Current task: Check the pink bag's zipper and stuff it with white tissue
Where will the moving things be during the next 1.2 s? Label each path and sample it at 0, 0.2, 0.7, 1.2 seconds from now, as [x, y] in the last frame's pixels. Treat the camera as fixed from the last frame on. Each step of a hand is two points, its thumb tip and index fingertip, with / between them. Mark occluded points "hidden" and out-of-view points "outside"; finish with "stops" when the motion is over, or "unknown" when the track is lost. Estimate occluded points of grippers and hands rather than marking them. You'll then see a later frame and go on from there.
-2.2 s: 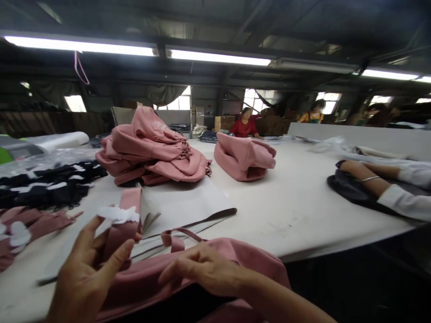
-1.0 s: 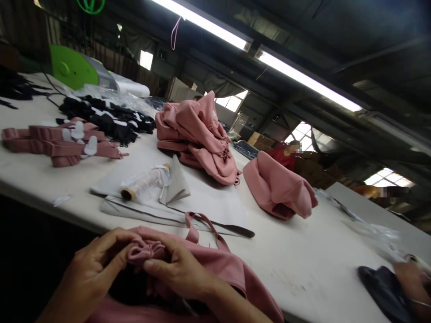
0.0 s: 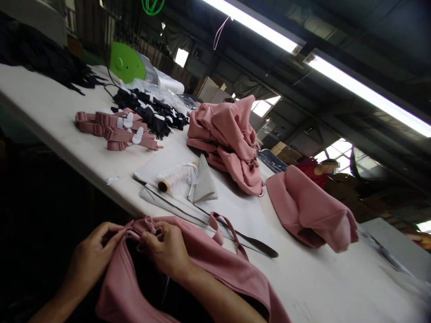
bundled pink strap: [147, 233] [147, 233] [146, 233] [138, 223]
left hand: [127, 230]/[123, 231] [122, 220]/[126, 225] [133, 222]/[132, 225] [127, 236]/[127, 235]
right hand: [138, 236]/[142, 238] [135, 241]/[144, 240] [139, 235]/[139, 238] [130, 225]/[127, 226]

